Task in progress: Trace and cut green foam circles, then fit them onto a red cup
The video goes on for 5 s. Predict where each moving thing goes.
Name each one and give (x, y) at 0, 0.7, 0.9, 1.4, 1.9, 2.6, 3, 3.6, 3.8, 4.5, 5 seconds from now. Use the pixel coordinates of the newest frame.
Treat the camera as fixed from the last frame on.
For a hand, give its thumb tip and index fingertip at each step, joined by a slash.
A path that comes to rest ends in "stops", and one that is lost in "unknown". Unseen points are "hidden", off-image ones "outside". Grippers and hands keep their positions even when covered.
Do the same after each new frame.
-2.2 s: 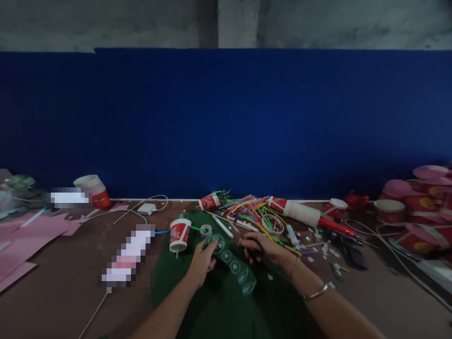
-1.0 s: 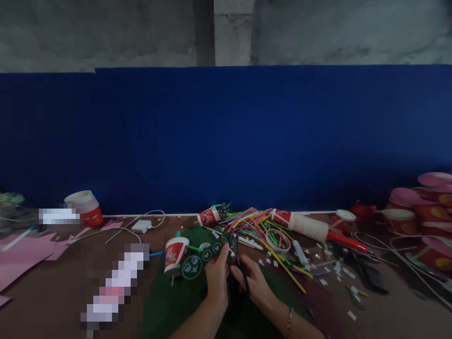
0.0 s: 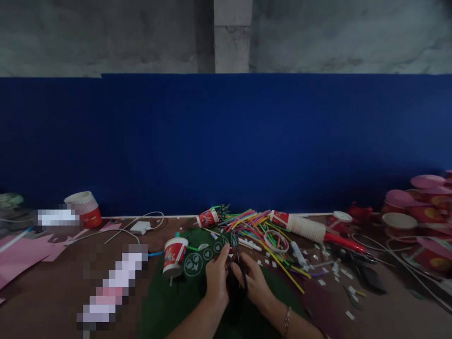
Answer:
green foam strip with white circle outlines: (206, 255) (206, 251) (206, 251) (205, 248) (206, 246) (212, 243) (215, 239) (240, 223) (222, 213) (230, 218) (236, 218)
black-handled scissors: (237, 260) (237, 258) (238, 257) (238, 255) (240, 255) (250, 249) (249, 249) (251, 248) (241, 255) (238, 259) (238, 259)
left hand: (230, 245)/(231, 249) (230, 244)/(229, 250) (229, 243)/(229, 251) (229, 243)/(228, 254) (230, 243)/(229, 252) (235, 249)/(235, 254) (236, 252)/(234, 257) (236, 247)/(234, 253) (225, 240)/(225, 245) (229, 243)/(225, 251) (229, 243)/(224, 251)
right hand: (231, 266)/(234, 268) (230, 266)/(236, 268) (231, 264)/(236, 269) (231, 261)/(235, 264) (233, 260)/(236, 261) (241, 249)/(241, 252) (242, 250)/(244, 255) (241, 250)/(243, 255) (232, 263)/(234, 258) (232, 264)/(234, 266) (233, 267)/(235, 270)

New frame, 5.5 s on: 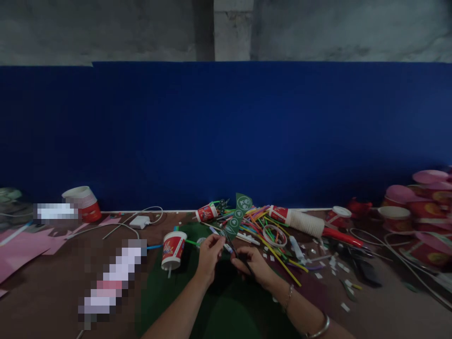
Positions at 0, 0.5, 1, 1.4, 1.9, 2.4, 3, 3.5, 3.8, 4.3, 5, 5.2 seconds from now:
green foam strip with white circle outlines: (237, 216) (239, 216) (239, 216) (239, 216) (241, 219) (243, 225) (244, 237) (244, 232) (245, 233) (241, 233) (221, 235) (210, 233)
black-handled scissors: (235, 253) (235, 254) (235, 255) (236, 255) (236, 254) (236, 256) (237, 257) (247, 254) (252, 255) (250, 252) (252, 244) (249, 246)
left hand: (226, 238)/(223, 244) (226, 239)/(224, 246) (227, 240)/(224, 248) (229, 241)/(225, 249) (231, 243)/(225, 249) (228, 246)/(221, 248) (227, 249)/(221, 249) (225, 247)/(219, 250) (234, 261)/(228, 258) (229, 262)/(230, 265) (230, 243)/(227, 245) (223, 236)/(220, 247)
right hand: (230, 262)/(232, 263) (229, 264)/(233, 265) (229, 264)/(233, 264) (228, 264)/(233, 263) (230, 262)/(233, 263) (230, 266)/(233, 266) (232, 265)/(236, 264) (236, 255)/(239, 250) (242, 251)/(244, 247) (240, 255)/(242, 248) (240, 249)/(243, 240) (238, 249)/(239, 246)

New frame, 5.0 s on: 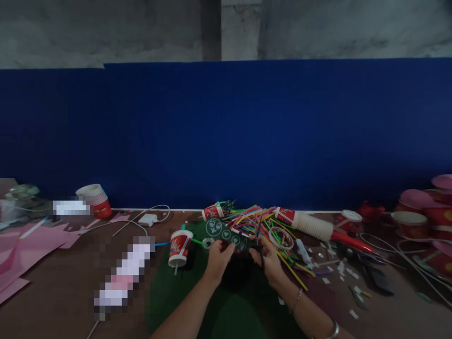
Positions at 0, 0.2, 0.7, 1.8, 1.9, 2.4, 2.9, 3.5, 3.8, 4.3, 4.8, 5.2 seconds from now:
green foam strip with white circle outlines: (227, 234) (217, 232) (220, 240) (220, 240) (220, 239) (220, 240) (220, 240) (217, 244) (216, 244) (215, 242) (215, 240) (215, 237)
black-handled scissors: (258, 245) (255, 247) (246, 253) stops
left hand: (236, 243)/(234, 245) (229, 237)/(226, 247) (234, 240)/(229, 258) (233, 241)/(229, 261) (233, 241)/(229, 260) (233, 241)/(229, 260) (233, 241)/(230, 258) (233, 240)/(231, 257) (232, 241)/(229, 260) (233, 239)/(226, 258) stops
right hand: (247, 250)/(249, 241) (245, 250)/(246, 246) (237, 258)/(238, 258) (239, 257)/(238, 256) (239, 257)/(238, 256) (238, 257)/(238, 257) (238, 255)/(241, 258) stops

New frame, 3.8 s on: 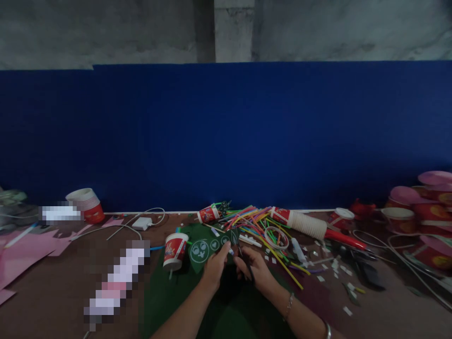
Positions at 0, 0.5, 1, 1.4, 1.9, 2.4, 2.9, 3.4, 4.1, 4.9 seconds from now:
green foam strip with white circle outlines: (212, 247) (211, 244) (211, 243) (210, 240) (208, 230) (243, 226) (220, 213) (235, 220) (239, 222) (240, 223)
black-handled scissors: (240, 254) (240, 255) (240, 254) (240, 254) (244, 252) (253, 245) (237, 257) stops
left hand: (228, 243)/(225, 262) (228, 241)/(222, 261) (228, 242)/(222, 262) (227, 241)/(221, 259) (224, 238)/(220, 247) (241, 252)/(239, 249) (219, 235)/(219, 240) (226, 241)/(223, 252) stops
right hand: (234, 259)/(236, 262) (232, 260)/(237, 264) (232, 260)/(236, 262) (232, 259)/(237, 264) (234, 254)/(238, 259) (243, 245)/(247, 251) (231, 264)/(234, 267) (232, 266)/(234, 269) (232, 269)/(234, 271) (231, 269)/(235, 273)

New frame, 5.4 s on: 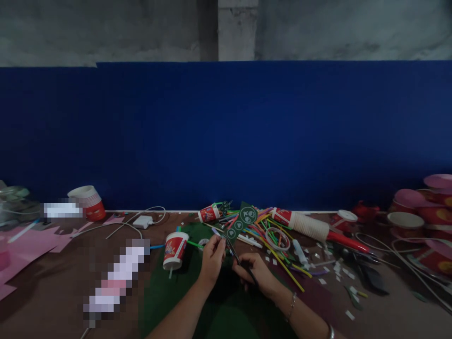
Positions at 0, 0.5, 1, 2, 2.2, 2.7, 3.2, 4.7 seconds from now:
green foam strip with white circle outlines: (241, 223) (243, 224) (244, 225) (249, 228) (248, 228) (251, 232) (250, 256) (248, 237)
black-handled scissors: (237, 260) (237, 259) (238, 259) (239, 255) (239, 256) (239, 257) (241, 261) (257, 242)
left hand: (226, 240)/(223, 250) (228, 241)/(225, 251) (230, 241)/(227, 251) (233, 243)/(229, 253) (233, 243)/(229, 252) (231, 244)/(228, 251) (230, 246)/(225, 253) (231, 254)/(232, 265)
right hand: (230, 268)/(235, 273) (230, 268)/(235, 270) (230, 268)/(235, 268) (234, 266)/(236, 266) (234, 265)/(236, 266) (234, 266)/(235, 268) (237, 266)/(238, 270) (246, 247)/(250, 242)

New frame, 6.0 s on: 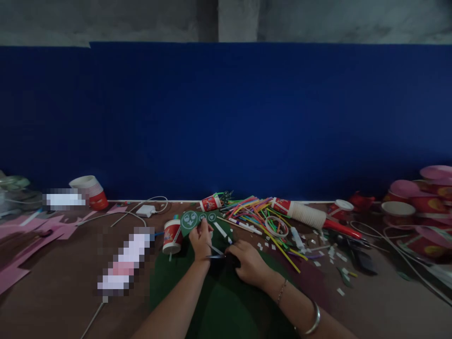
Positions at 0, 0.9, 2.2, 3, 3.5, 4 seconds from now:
green foam strip with white circle outlines: (197, 220) (196, 223) (202, 218) (212, 227) (194, 255) (194, 255)
black-handled scissors: (226, 254) (224, 246) (238, 236) (236, 239) (242, 231) (245, 232)
left hand: (208, 219)/(211, 230) (206, 221)/(212, 231) (212, 220)/(215, 230) (224, 228)/(225, 231) (231, 231)/(234, 235) (198, 230)/(199, 222)
right hand: (237, 265)/(225, 256) (234, 254)/(224, 245) (228, 240)/(231, 239) (228, 240)/(231, 245) (235, 234)/(235, 238) (237, 232)/(238, 236)

